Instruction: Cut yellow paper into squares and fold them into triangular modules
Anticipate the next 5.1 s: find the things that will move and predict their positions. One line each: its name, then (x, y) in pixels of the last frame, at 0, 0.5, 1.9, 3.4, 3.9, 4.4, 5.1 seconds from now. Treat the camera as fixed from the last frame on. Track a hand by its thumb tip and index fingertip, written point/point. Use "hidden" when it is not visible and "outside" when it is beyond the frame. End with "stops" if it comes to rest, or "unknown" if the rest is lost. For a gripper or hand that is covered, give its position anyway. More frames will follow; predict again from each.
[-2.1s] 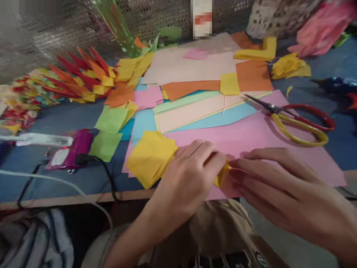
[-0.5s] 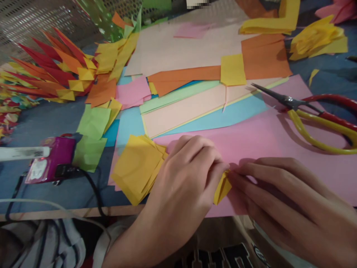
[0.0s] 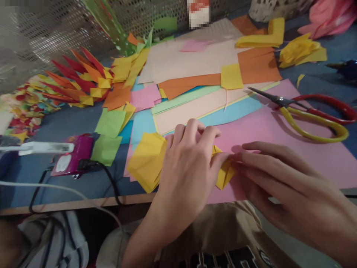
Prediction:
small folded yellow paper: (223, 168) (223, 166) (221, 173) (219, 157) (217, 166) stops
left hand: (220, 149)/(219, 137) (206, 162)/(215, 168) (219, 151)/(217, 159) (207, 164)/(213, 157) (210, 154)/(212, 159) (211, 161)/(214, 160) (210, 147)/(209, 156)
right hand: (245, 181)/(231, 170) (232, 191)/(225, 184) (246, 188)/(232, 169) (228, 184)/(225, 173) (233, 178)/(225, 174) (235, 178)/(226, 172) (231, 175)/(219, 157)

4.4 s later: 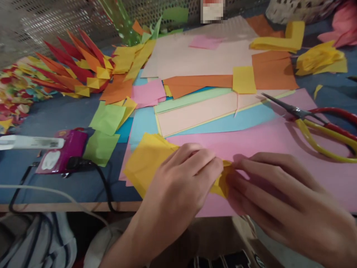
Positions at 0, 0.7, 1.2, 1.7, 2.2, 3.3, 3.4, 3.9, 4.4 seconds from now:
small folded yellow paper: (221, 179) (224, 179) (225, 179) (216, 175) (214, 175) (230, 183) (229, 184) (230, 181) (231, 181)
left hand: (218, 171)/(221, 170) (217, 156)/(216, 165) (216, 153)/(217, 162) (188, 170)/(216, 170) (194, 166)/(198, 150) (216, 193)/(221, 190) (217, 196)/(223, 193) (220, 205)/(228, 188) (218, 204)/(228, 185)
right hand: (241, 190)/(232, 183) (238, 188)/(227, 167) (237, 186)/(229, 166) (237, 181)/(228, 168) (238, 171)/(220, 151) (264, 194)/(238, 189) (271, 197)/(238, 192) (259, 192)/(233, 179) (259, 194)/(235, 185)

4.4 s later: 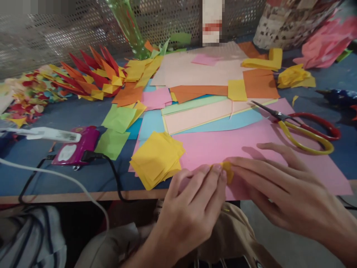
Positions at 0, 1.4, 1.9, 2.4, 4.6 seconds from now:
left hand: (217, 192)/(225, 174) (217, 173)/(220, 174) (214, 169)/(214, 176) (216, 176)/(223, 171) (158, 136)/(156, 131)
right hand: (251, 182)/(231, 174) (239, 181)/(229, 168) (235, 174)/(235, 173) (237, 178)/(223, 167) (235, 81)/(235, 59)

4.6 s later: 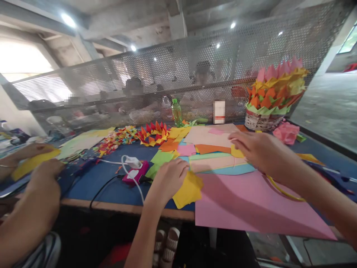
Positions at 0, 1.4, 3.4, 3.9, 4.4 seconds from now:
large yellow paper sheet: hidden hidden (208, 130) (238, 138) (228, 182)
left hand: (189, 171)/(188, 168) (199, 150)/(198, 143) (198, 109)/(201, 111) (204, 117)/(195, 89) (196, 160)/(201, 160)
right hand: (231, 148)/(230, 139) (205, 149)/(204, 143) (210, 137)/(210, 131) (253, 129)/(247, 130) unknown

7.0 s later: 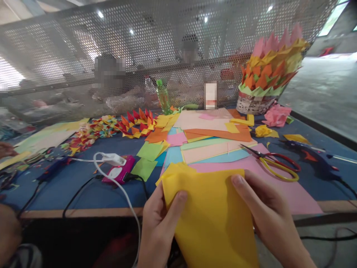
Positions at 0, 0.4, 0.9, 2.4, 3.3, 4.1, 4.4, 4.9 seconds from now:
large yellow paper sheet: (213, 220) (215, 220) (227, 220) (239, 196) hidden (213, 173) (227, 205) (230, 221)
left hand: (186, 187)/(183, 178) (187, 189)/(183, 179) (189, 192)/(187, 209) (213, 189)/(212, 194) unknown
right hand: (231, 179)/(244, 201) (236, 180)/(246, 203) (245, 173)/(252, 193) (264, 149)/(268, 169) (208, 91)/(211, 90) (223, 141)/(225, 160) (243, 170)/(246, 186) (251, 171)/(265, 194)

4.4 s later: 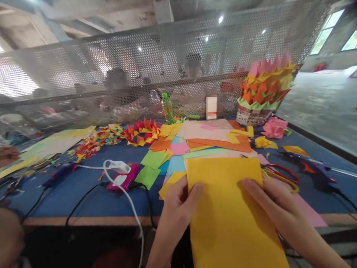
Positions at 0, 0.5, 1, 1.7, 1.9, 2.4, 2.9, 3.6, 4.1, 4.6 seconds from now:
large yellow paper sheet: (230, 214) (232, 231) (231, 227) (239, 223) (243, 217) (240, 187) (233, 195) (221, 200) (222, 199) (219, 195)
left hand: (204, 183)/(204, 177) (204, 193)/(203, 186) (204, 191)/(203, 185) (211, 199)/(206, 210) (214, 201)/(209, 212) (210, 194)/(211, 199) (200, 187)/(197, 180) (226, 186)/(221, 169) (230, 189)/(218, 168) (201, 185)/(198, 173)
right hand: (243, 180)/(248, 197) (250, 181)/(266, 205) (252, 181)/(259, 201) (255, 166)/(266, 187) (260, 163)/(269, 183) (263, 147)/(266, 156) (260, 164)/(257, 161) (224, 184)/(217, 171) (232, 176)/(219, 167) (234, 171)/(219, 166)

